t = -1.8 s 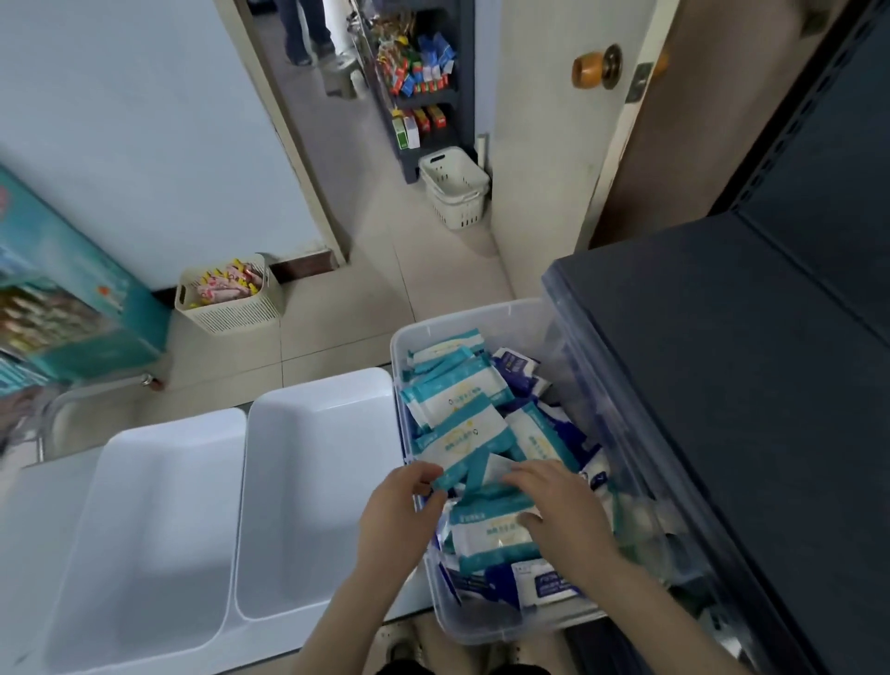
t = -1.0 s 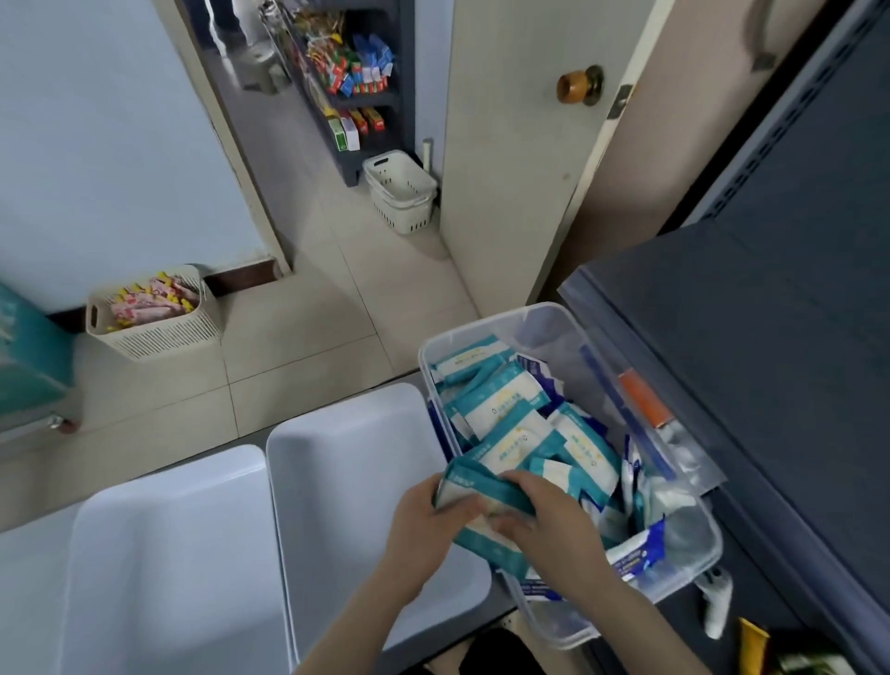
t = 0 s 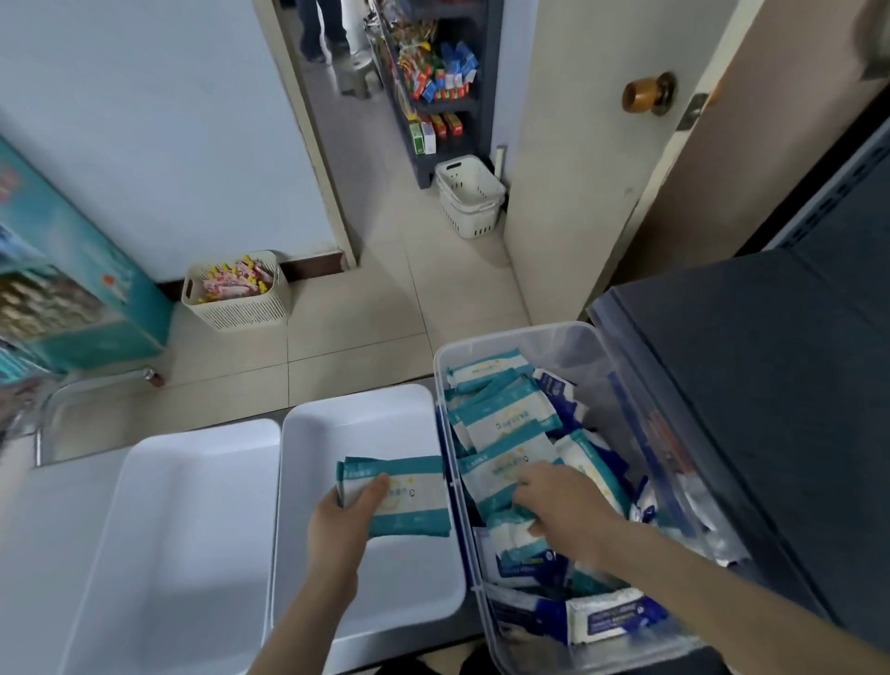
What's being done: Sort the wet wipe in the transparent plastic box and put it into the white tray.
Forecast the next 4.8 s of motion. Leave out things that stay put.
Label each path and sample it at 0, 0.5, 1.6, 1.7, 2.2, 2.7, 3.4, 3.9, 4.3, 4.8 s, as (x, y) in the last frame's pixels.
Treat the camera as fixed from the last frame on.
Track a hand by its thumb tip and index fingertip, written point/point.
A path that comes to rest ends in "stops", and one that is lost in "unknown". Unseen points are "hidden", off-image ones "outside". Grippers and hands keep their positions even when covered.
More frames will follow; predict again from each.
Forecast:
teal wet wipe packs: (396, 495) (370, 521) (357, 432) (355, 436) (342, 424) (342, 414) (331, 414) stops
teal wet wipe packs: (517, 529) (504, 487) (347, 478) (346, 476) (325, 452) (337, 449) (345, 453) (325, 445) stops
teal wet wipe packs: (506, 415) (506, 415) (506, 415) (506, 415) (506, 415) (506, 415) (506, 415) (509, 424) (508, 435) (440, 408)
teal wet wipe packs: (595, 469) (595, 469) (595, 469) (595, 469) (595, 469) (595, 469) (595, 469) (595, 469) (579, 484) (578, 472)
left hand: (384, 480)/(379, 487) (356, 505)/(351, 510) (345, 436)/(342, 433) (339, 439)/(338, 432) (316, 426)/(321, 420) (323, 467)/(319, 433) (335, 489)/(343, 444) (507, 417)/(485, 387) (506, 428)/(481, 409) (439, 402)/(421, 398)
right hand: (536, 514)/(522, 500) (520, 480)/(508, 448) (363, 498)/(365, 470) (375, 522)/(368, 488) (355, 489)/(343, 458) (368, 441)/(373, 439) (470, 432)/(464, 413) (526, 422)/(532, 402) (587, 473)/(591, 450) (581, 469)/(595, 465)

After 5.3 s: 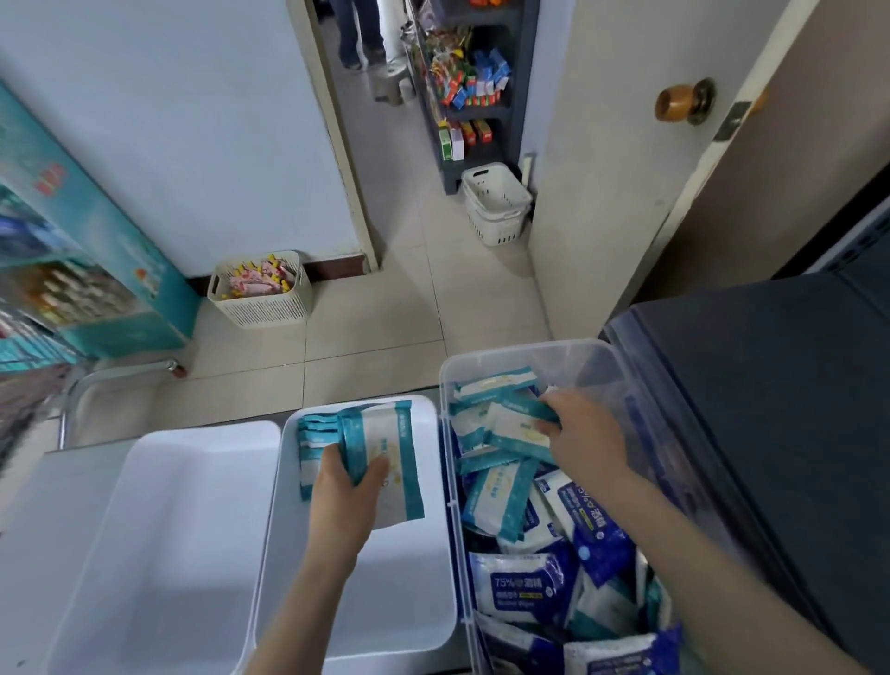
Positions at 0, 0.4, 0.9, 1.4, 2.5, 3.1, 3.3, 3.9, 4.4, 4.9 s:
teal wet wipe packs: (382, 462) (364, 470) (350, 485) (346, 493) (358, 492) (357, 466) (356, 465) (354, 469) (336, 468) (336, 468)
teal wet wipe packs: (521, 427) (492, 428) (493, 424) (497, 423) (406, 497) (353, 519) (344, 517) (355, 519) (331, 518) (331, 518)
teal wet wipe pack: hidden hidden hidden hidden (488, 425) (488, 425) (488, 425) (488, 425) (480, 429) (487, 448)
left hand: (379, 456)/(363, 456) (358, 460)/(342, 460) (340, 477)/(326, 472) (338, 483)/(322, 481) (349, 489)/(360, 466) (340, 471)/(350, 444) (324, 517)/(337, 467) (319, 529)/(333, 461) (390, 518)/(389, 465) (447, 508)/(453, 474)
right hand: (538, 417)/(539, 409) (512, 415)/(504, 404) (496, 402)/(500, 397) (495, 407)/(494, 399) (400, 470)/(405, 457) (356, 554)/(354, 520) (337, 541)/(342, 508) (363, 488)/(360, 465) (501, 415)/(496, 386) (508, 462)/(491, 430)

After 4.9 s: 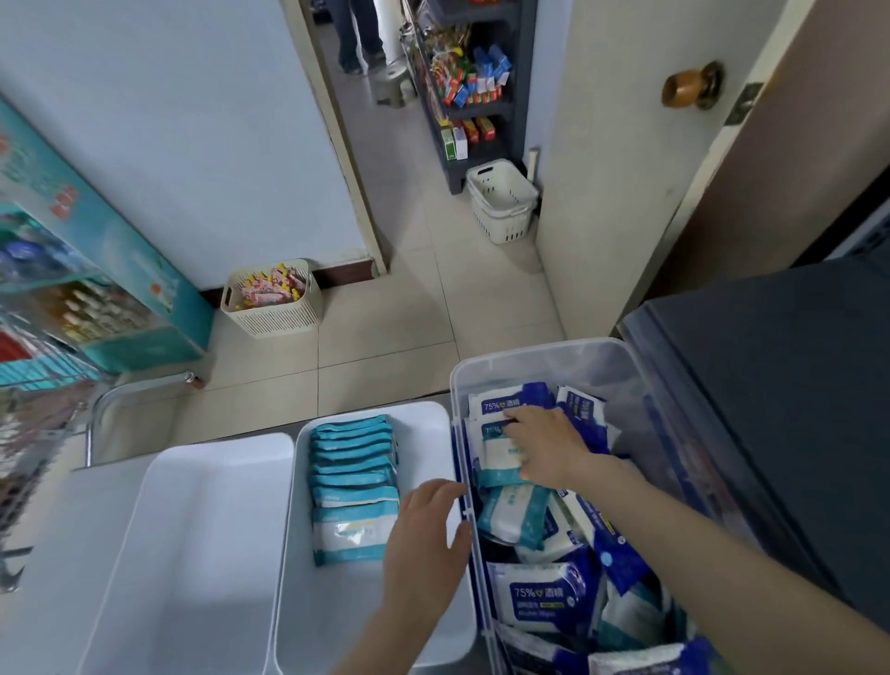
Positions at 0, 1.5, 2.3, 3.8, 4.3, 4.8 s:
teal wet wipe pack: (513, 514) (532, 533) (507, 567) (411, 581) (411, 570) (385, 542)
teal wet wipe pack: (503, 452) (629, 550) (511, 557) (415, 573) (415, 562) (389, 544)
teal wet wipe packs: hidden (510, 468) (510, 468) (532, 532) (525, 473) (381, 574)
left hand: (465, 517)/(470, 482) (540, 511)/(537, 508) (504, 531)/(500, 525) (392, 558)/(400, 557) (394, 548)/(404, 547) (356, 554)/(368, 532)
right hand: (526, 467)/(507, 433) (619, 523)/(618, 518) (533, 477)/(528, 472) (534, 507)/(514, 500) (551, 462)/(529, 445) (398, 562)/(401, 536)

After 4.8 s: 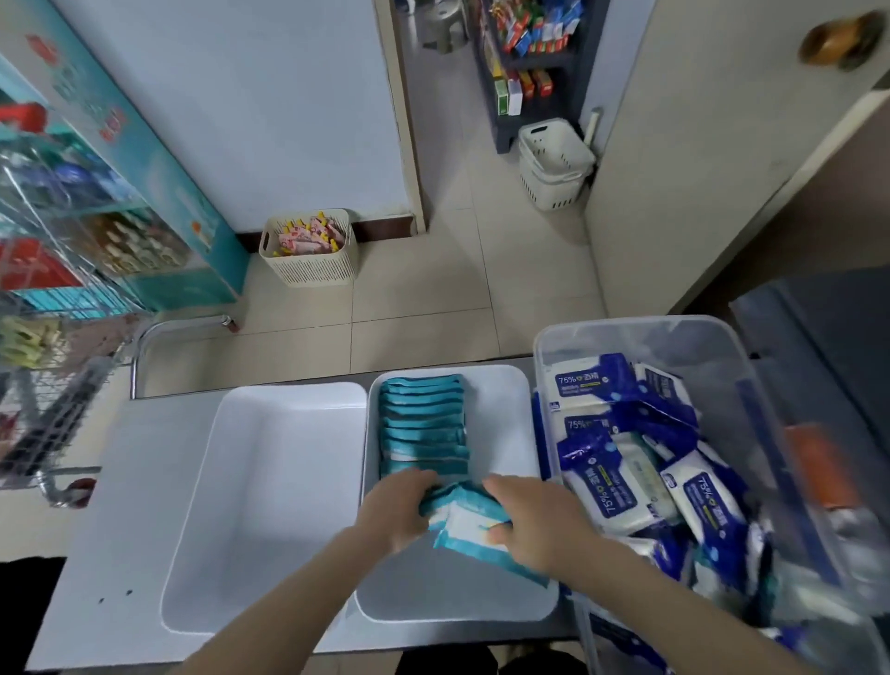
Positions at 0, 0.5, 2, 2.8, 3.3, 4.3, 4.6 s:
teal wet wipe pack: (442, 498) (425, 514) (417, 502) stops
teal wet wipe pack: (445, 501) (426, 521) (417, 518) stops
teal wet wipe packs: (483, 532) (454, 565) (423, 563) stops
blue alcohol wipe pack: (606, 482) (606, 482) (597, 477) (598, 485) (600, 513) (534, 467) (513, 480)
blue alcohol wipe pack: (709, 509) (709, 509) (709, 509) (685, 483) (653, 478) (536, 461) (520, 475)
left hand: (431, 508)/(441, 488) (418, 502)/(432, 476) (488, 503)/(498, 475) (614, 485)/(620, 478) (601, 478)/(618, 500) (535, 457)/(540, 451) (515, 468)/(518, 469)
right hand: (490, 522)/(491, 497) (499, 558)/(480, 527) (616, 487)/(615, 462) (701, 500)/(698, 486) (715, 496)/(695, 484) (598, 404)/(585, 372) (594, 383)/(589, 371)

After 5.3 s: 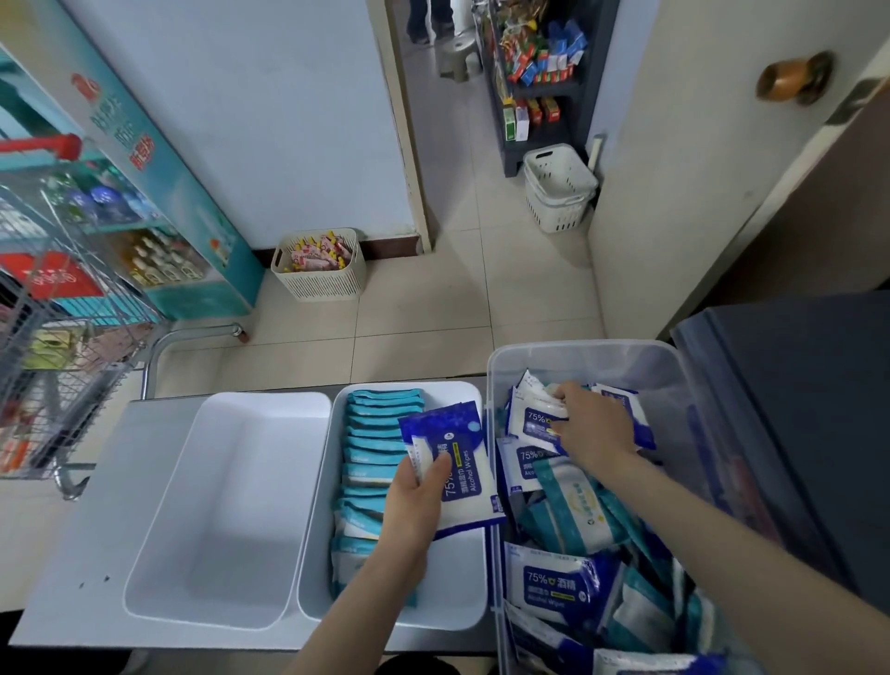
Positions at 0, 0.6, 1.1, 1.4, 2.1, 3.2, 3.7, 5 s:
blue alcohol wipe pack: (451, 473) (394, 493) (238, 465) (274, 440) (279, 415) (260, 409) stops
blue alcohol wipe pack: (456, 466) (391, 484) (239, 457) (273, 445) (276, 421) (261, 424) stops
blue alcohol wipe packs: (541, 416) (518, 403) (327, 460) (257, 486) (260, 453) stops
blue alcohol wipe pack: (560, 586) (560, 586) (560, 586) (560, 586) (560, 586) (560, 586) (541, 584) (516, 493)
blue alcohol wipe pack: (548, 643) (548, 643) (548, 643) (548, 643) (548, 643) (548, 643) (548, 643) (566, 525)
left hand: (444, 455)/(450, 455) (373, 473)/(390, 486) (216, 466)/(209, 464) (235, 441)/(250, 429) (239, 409)/(260, 396) (311, 476)/(329, 446) (458, 533)/(477, 507) (492, 480)/(508, 500)
right hand: (562, 419)/(561, 395) (533, 408)/(536, 395) (325, 454)/(335, 433) (255, 475)/(267, 459) (272, 484)/(265, 458) (379, 495)/(384, 459) (569, 559)/(562, 541) (606, 528)/(605, 525)

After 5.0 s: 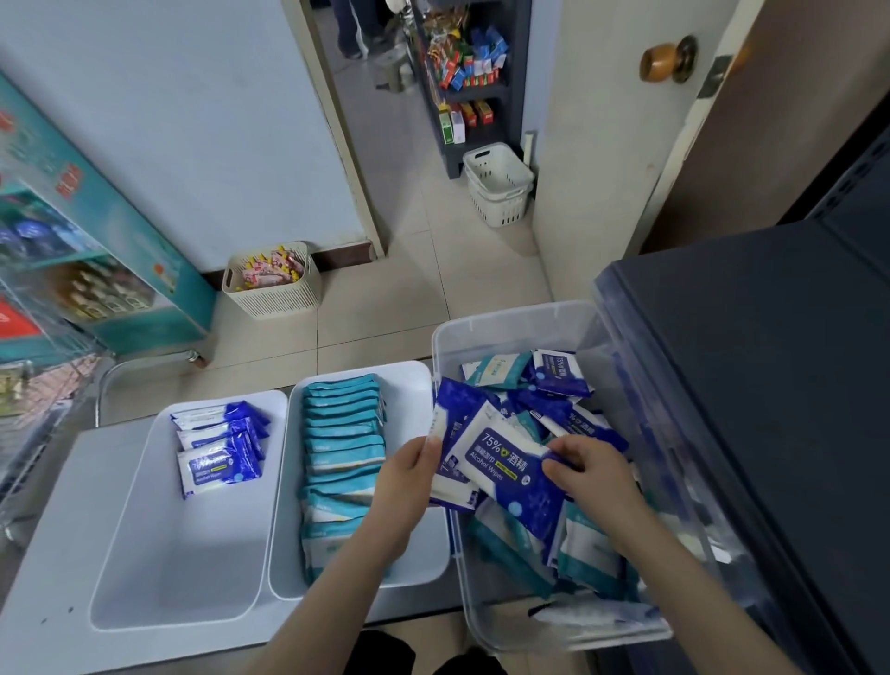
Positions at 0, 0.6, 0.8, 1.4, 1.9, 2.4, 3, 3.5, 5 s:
blue alcohol wipe pack: (459, 443) (497, 514) (506, 529) (419, 417) (398, 415) (387, 421) (384, 423) (387, 430) (195, 480)
blue alcohol wipe pack: (509, 468) (507, 506) (512, 522) (426, 411) (404, 409) (393, 414) (392, 416) (396, 422) (207, 489)
blue alcohol wipe packs: (573, 418) (573, 418) (573, 418) (540, 402) (519, 429) (533, 424) (496, 409) (491, 427) (249, 460)
left hand: (436, 434)/(452, 451) (494, 507)/(489, 502) (510, 526)/(500, 516) (417, 411)/(416, 413) (396, 406)/(391, 409) (382, 412)/(377, 413) (383, 412)/(376, 414) (385, 419)/(378, 422) (182, 499)/(179, 485)
right hand: (541, 462)/(539, 458) (519, 459)/(527, 423) (518, 464)/(518, 459) (557, 383)/(551, 384) (528, 411)/(506, 382) (534, 407)/(547, 413) (531, 407)/(543, 418) (479, 420)/(479, 401) (231, 466)/(240, 448)

